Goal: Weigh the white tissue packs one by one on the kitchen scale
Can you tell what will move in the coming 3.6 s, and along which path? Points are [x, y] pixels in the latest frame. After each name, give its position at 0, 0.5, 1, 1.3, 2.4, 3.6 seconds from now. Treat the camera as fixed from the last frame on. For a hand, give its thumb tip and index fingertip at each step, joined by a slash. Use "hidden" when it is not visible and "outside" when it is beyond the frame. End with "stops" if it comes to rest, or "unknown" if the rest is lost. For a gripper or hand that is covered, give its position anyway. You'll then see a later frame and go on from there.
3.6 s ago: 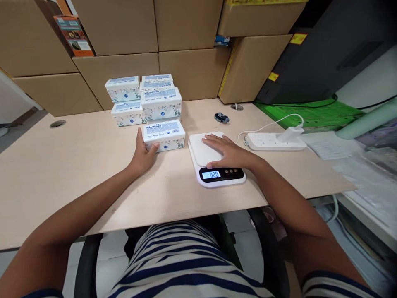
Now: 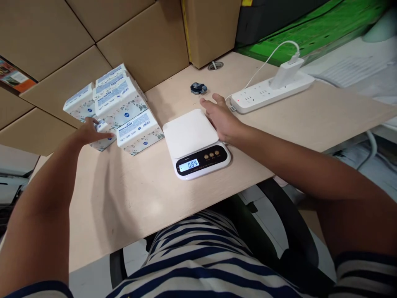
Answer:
white floral tissue pack: [104, 136] [85, 162] [80, 167] [80, 168] [59, 171] [189, 126]
left hand: [114, 137]/[94, 124] [93, 158]/[72, 151] [91, 169]/[71, 161] [93, 170]/[74, 161] [76, 170]/[54, 162] [195, 133]/[184, 103]

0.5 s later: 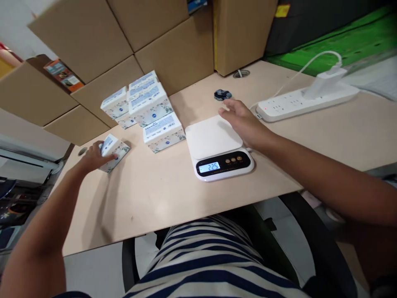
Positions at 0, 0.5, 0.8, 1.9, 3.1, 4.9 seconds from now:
white floral tissue pack: [114, 152] [109, 157] [109, 157] [94, 158] [215, 128] [210, 134]
left hand: [121, 150]/[103, 143] [118, 159]/[102, 150] [119, 160]/[104, 151] [108, 158]/[91, 150] [220, 134]/[211, 106] [189, 166]/[178, 140]
right hand: [215, 115]/[218, 100] [172, 140]/[171, 129] [160, 150]/[157, 141] [165, 171]/[154, 152] [237, 93]/[229, 84] [235, 114]/[209, 94]

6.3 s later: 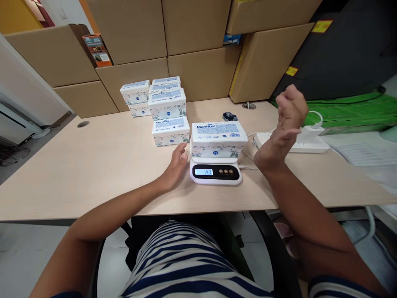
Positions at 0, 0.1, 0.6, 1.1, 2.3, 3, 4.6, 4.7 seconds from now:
white floral tissue pack: [218, 139] [218, 139] [218, 139] [216, 141] [167, 119] [168, 116] stops
white floral tissue pack: [135, 92] [135, 92] [135, 92] [135, 92] [135, 92] [138, 103] [209, 143] [208, 141]
left hand: [186, 152]/[186, 142] [186, 152]/[186, 142] [187, 151]/[186, 142] [204, 166]/[184, 136] [162, 144]/[150, 126] [138, 156]/[134, 152] unknown
right hand: [232, 131]/[253, 94] [248, 127]/[274, 86] [238, 129]/[260, 89] [237, 131]/[235, 139] [167, 129]/[163, 113] [134, 106]/[134, 94] [203, 152]/[195, 126] [203, 150]/[198, 125]

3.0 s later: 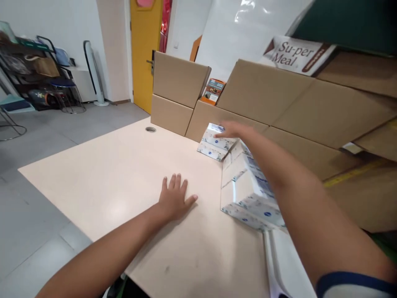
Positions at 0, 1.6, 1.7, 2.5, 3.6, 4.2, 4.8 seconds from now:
white floral tissue pack: [217, 137] outside outside outside stops
right hand: [213, 138]/[218, 126] [310, 272]/[303, 221] [309, 267]/[309, 223] outside outside outside outside

